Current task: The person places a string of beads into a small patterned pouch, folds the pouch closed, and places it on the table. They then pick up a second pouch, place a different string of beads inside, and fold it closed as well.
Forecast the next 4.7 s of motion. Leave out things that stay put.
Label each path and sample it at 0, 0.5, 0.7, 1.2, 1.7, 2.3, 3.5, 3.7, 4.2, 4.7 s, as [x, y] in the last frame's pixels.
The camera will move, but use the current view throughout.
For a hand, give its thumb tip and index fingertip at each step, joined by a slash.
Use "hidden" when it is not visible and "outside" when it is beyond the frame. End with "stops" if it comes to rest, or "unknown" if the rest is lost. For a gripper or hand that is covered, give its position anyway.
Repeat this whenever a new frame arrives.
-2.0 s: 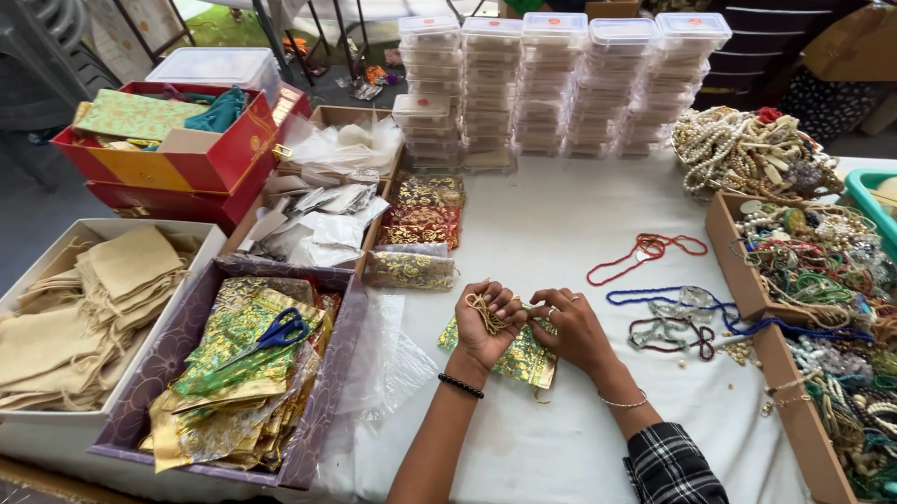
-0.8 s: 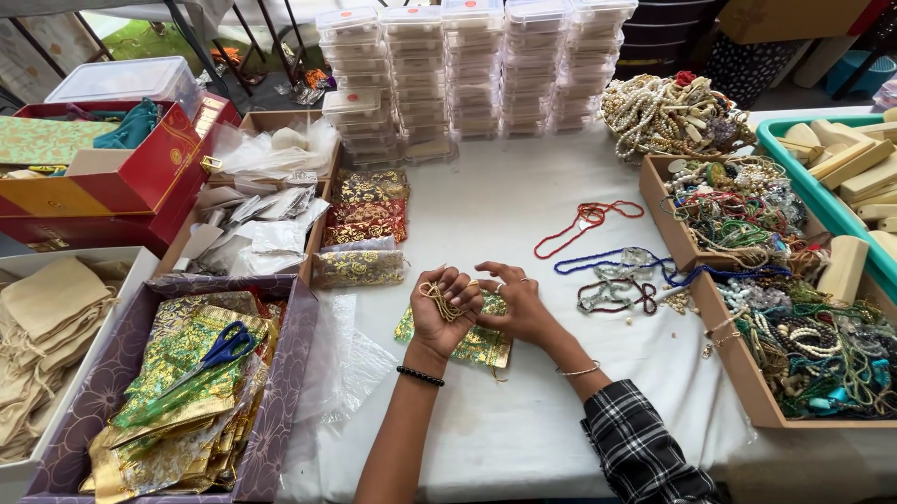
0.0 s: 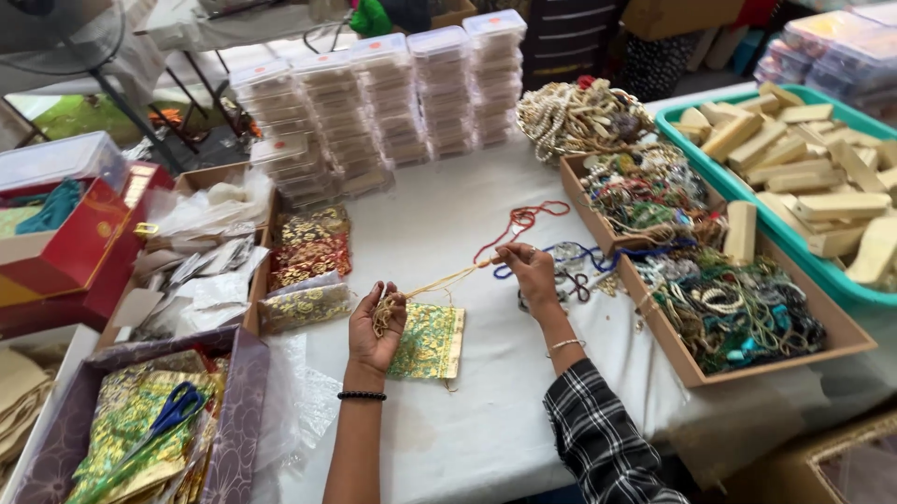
beige bead string: [413, 293] [431, 291] [427, 296] [427, 296] [432, 288] [424, 266] [452, 290] [452, 290] [456, 284] [451, 271]
left hand: [375, 287]/[382, 286] [383, 291]/[382, 292] [354, 294]/[349, 295] [402, 292]/[386, 274] [400, 296]/[397, 294] [339, 283]/[350, 286] [392, 304]/[385, 301] [399, 310]/[388, 306] [371, 300]/[367, 291] [315, 289]/[314, 283]
right hand: [501, 249]/[497, 248] [504, 251]/[505, 250] [506, 257]/[509, 255] [508, 255]/[502, 253] [502, 282]/[500, 273] [560, 226]/[560, 229] [547, 234]/[548, 235] [548, 233]/[548, 234] [572, 219]/[570, 221] [575, 222]/[574, 224]

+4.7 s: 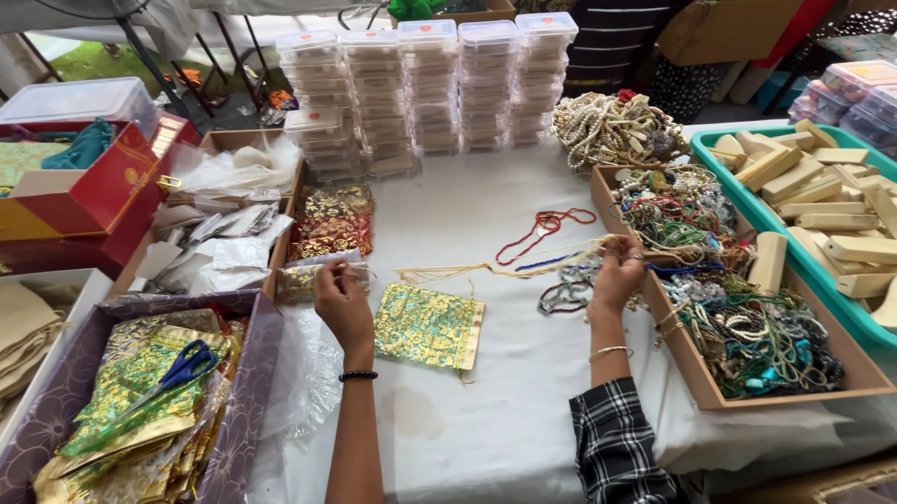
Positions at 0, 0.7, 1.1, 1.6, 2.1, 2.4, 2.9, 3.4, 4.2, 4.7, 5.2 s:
beige bead string: [486, 267] [488, 280] [481, 266] [487, 270] [479, 264] [476, 281] [387, 209] [404, 278] [399, 294] [393, 295] [404, 297]
left hand: [346, 267]/[346, 261] [425, 300]/[415, 280] [378, 270]/[380, 265] [383, 276]/[380, 271] [357, 265]/[358, 263] [391, 268]/[396, 267] [395, 261]/[435, 278] [403, 281]/[424, 265] [393, 274]/[414, 257] [379, 291]/[396, 257] [382, 281]/[410, 253]
right hand: [612, 235]/[610, 237] [591, 236]/[588, 239] [612, 237]/[609, 239] [614, 236]/[611, 239] [606, 233]/[605, 231] [500, 207]/[496, 202] [380, 65]/[387, 64] [408, 152]/[405, 155] [391, 269]/[393, 269] [446, 286]/[452, 289] [435, 286]/[436, 289]

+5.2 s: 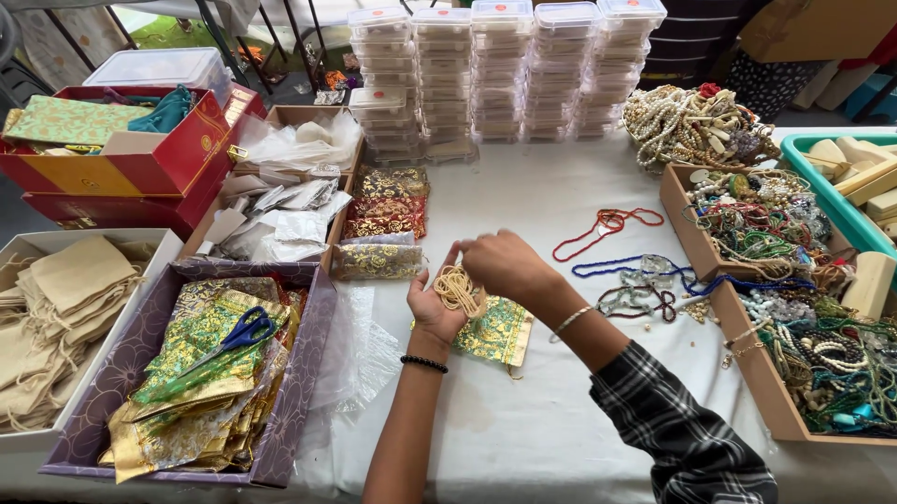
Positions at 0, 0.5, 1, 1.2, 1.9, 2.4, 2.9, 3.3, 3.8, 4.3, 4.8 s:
beige bead string: [455, 288] [453, 292] [462, 286] [488, 303] [557, 274] [561, 268] [560, 271] [516, 295] [509, 312] stops
green and gold patterned pouch: [491, 330] [491, 330] [491, 330] [491, 330] [456, 310] [451, 311] [458, 305] [458, 307] [459, 310] [477, 314] [467, 307]
left hand: [427, 268]/[458, 243] [434, 271]/[462, 251] [442, 259]/[463, 242] [478, 262]/[509, 265] [514, 317]/[501, 317] [514, 313]/[497, 313] [500, 298]/[502, 295] [490, 293]/[484, 284] [488, 287]/[482, 281] [479, 282]/[471, 270] [495, 291]/[500, 287]
right hand: [484, 279]/[485, 282] [454, 280]/[448, 287] [484, 289]/[460, 283] [493, 287]/[466, 278] [568, 251]/[559, 244] [578, 247]/[572, 232] [568, 247]/[555, 229] [533, 262]/[506, 260] [521, 259]/[500, 252] [511, 272]/[521, 270] [566, 259]/[559, 253]

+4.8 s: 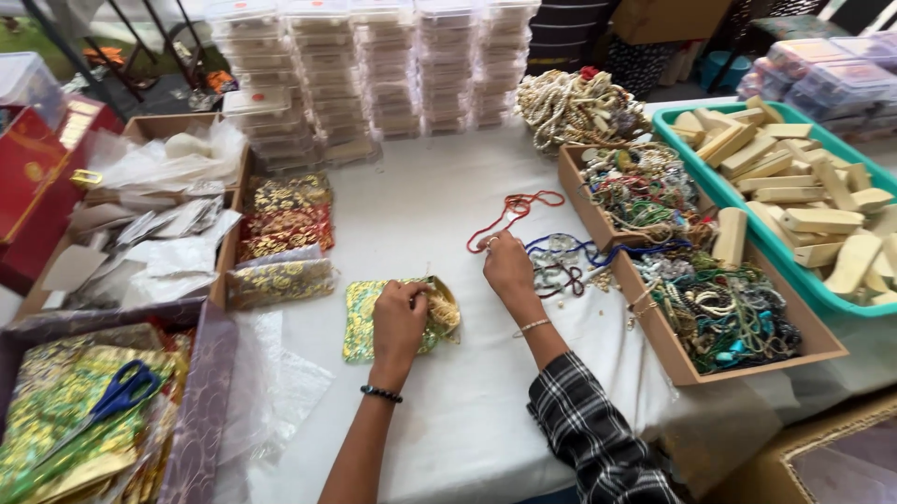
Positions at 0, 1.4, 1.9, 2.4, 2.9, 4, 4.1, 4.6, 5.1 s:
green and gold patterned pouch: [390, 316] [390, 319] [389, 319] [391, 320] [399, 320] [385, 306] [378, 309] [402, 293] [409, 284]
dark red bead string: [498, 225] [443, 266] [430, 277] hidden hidden hidden hidden hidden hidden
left hand: [422, 293]/[427, 288] [427, 300]/[433, 284] [429, 301]/[431, 277] [428, 297]/[429, 274] [469, 359]/[446, 324] [334, 266]/[345, 259] [329, 264]/[341, 253] [330, 268]/[340, 251] [340, 264]/[352, 253]
right hand: [489, 250]/[481, 246] [470, 250]/[459, 250] [460, 258]/[452, 256] [439, 309]/[440, 305] [472, 284]/[448, 283] [434, 324]/[429, 309] [428, 338]/[409, 296] [453, 290]/[454, 282] [465, 279]/[463, 273]

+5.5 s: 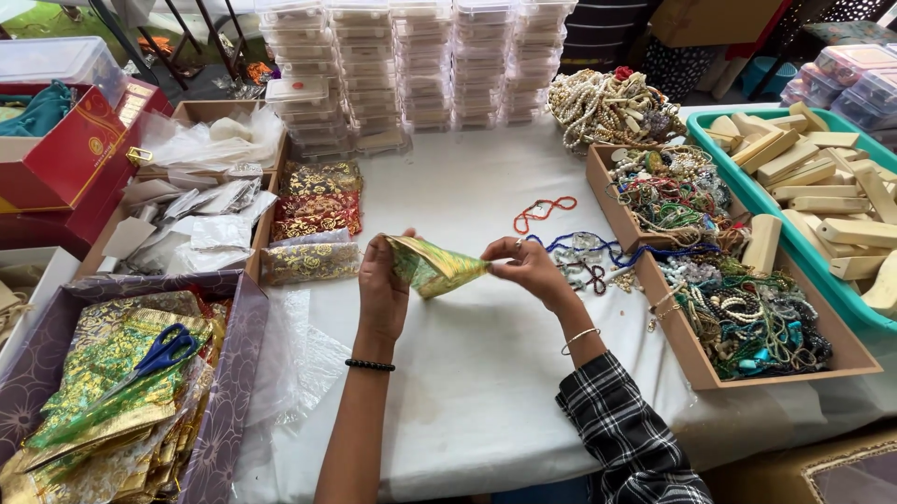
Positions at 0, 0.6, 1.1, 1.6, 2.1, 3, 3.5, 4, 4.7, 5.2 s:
green and gold patterned pouch: [435, 267] [501, 258] [487, 263] [472, 264] [467, 280] [461, 220] [465, 261] [467, 283] [465, 286] [454, 214]
left hand: [378, 242]/[393, 236] [465, 293]/[464, 281] [476, 291]/[472, 261] [439, 257]/[440, 250] [434, 250]/[428, 240] [424, 248]/[425, 233] [429, 251]/[430, 236] [426, 249]/[429, 233] [421, 249]/[425, 239] [424, 263]/[431, 252]
right hand: [486, 263]/[483, 258] [506, 242]/[503, 232] [503, 253]/[502, 233] [499, 251]/[497, 248] [500, 243]/[496, 247] [502, 238]/[493, 227] [505, 237]/[496, 234] [507, 237]/[497, 233] [508, 236]/[499, 240] [497, 251]/[488, 242]

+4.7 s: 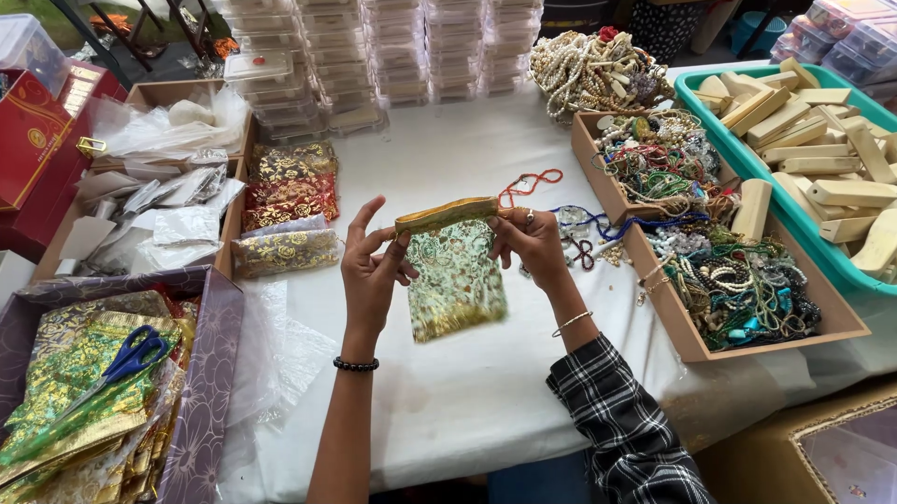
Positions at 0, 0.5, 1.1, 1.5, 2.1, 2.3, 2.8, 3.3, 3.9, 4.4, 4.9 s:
green and gold patterned pouch: [453, 273] [439, 199] [442, 253] [443, 254] [446, 254] [444, 254] [443, 253] [443, 255] [442, 247] [442, 245] [444, 253]
left hand: [405, 237]/[409, 226] [411, 251]/[417, 239] [412, 300]/[404, 289] [399, 301]/[396, 293] [434, 287]/[432, 282] [436, 287]/[434, 273] [405, 289]/[434, 288] [418, 310]/[422, 295] [419, 273]/[407, 250] [416, 275]/[419, 272] [408, 269]/[398, 284]
right hand: [495, 219]/[486, 224] [485, 235]/[476, 226] [490, 287]/[482, 278] [498, 289]/[500, 280] [482, 284]/[469, 276] [482, 282]/[470, 268] [492, 272]/[473, 277] [484, 285]/[480, 278] [476, 273]/[476, 255] [487, 284]/[478, 269] [463, 295]/[457, 265]

